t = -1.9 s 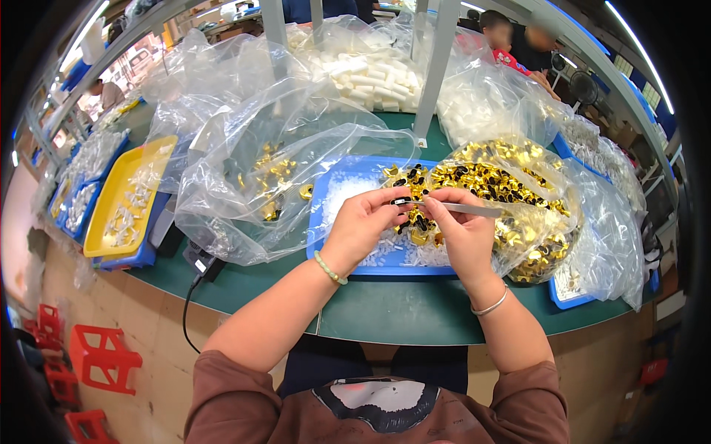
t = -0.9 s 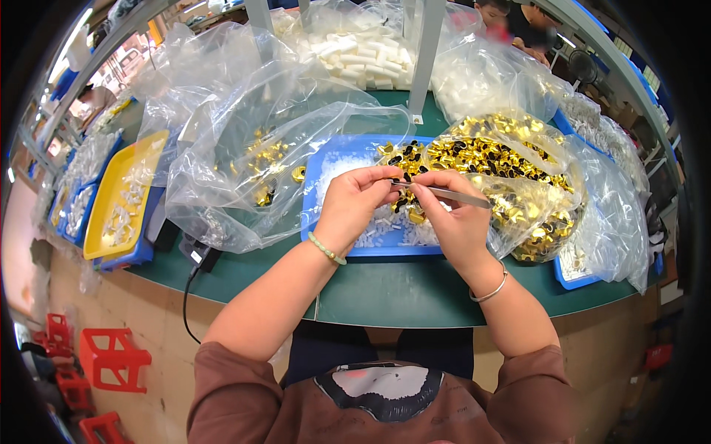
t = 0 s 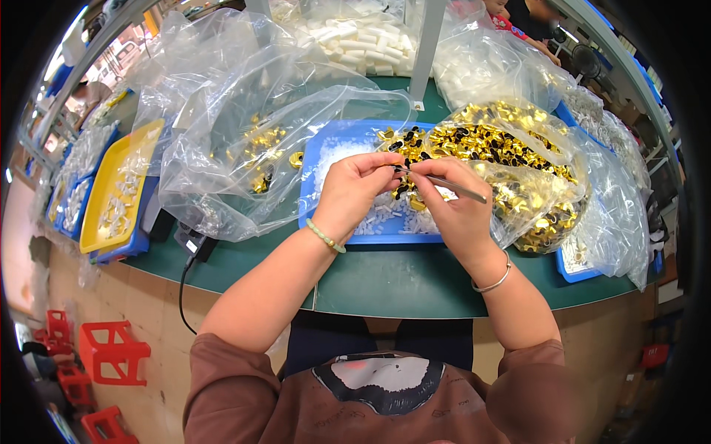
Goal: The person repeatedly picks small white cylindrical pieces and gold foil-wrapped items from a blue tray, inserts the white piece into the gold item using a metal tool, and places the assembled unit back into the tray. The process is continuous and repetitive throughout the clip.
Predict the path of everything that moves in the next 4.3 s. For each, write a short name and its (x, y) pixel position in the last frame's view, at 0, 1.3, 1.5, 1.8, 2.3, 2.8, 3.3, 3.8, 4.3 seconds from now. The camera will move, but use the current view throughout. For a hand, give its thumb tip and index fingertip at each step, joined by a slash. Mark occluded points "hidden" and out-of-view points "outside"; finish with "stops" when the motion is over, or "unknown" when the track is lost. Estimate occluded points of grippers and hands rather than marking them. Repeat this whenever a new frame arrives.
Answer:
metal tweezers: (447, 185) (444, 187) (442, 188) (435, 196) (437, 199) (446, 197) (442, 192) stops

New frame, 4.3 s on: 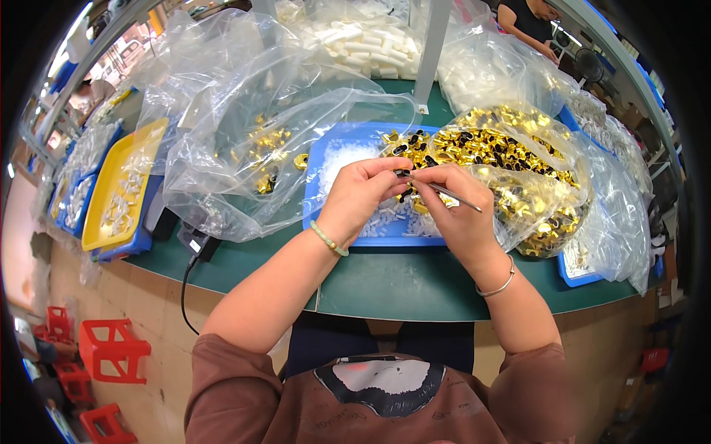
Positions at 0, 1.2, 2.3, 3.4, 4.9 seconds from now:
metal tweezers: (446, 192) (477, 182) hidden (436, 161) (434, 166)
gold cap with black interior: hidden hidden (394, 146) (410, 159) (414, 171)
left hand: (395, 173)/(408, 164) (392, 194)/(400, 176) (398, 155)/(398, 140) (400, 161)/(411, 149) (405, 164)/(415, 169)
right hand: (421, 185)/(424, 177) (447, 167)/(451, 160) (402, 220)/(400, 211) (428, 176)/(423, 167) (426, 181)/(423, 174)

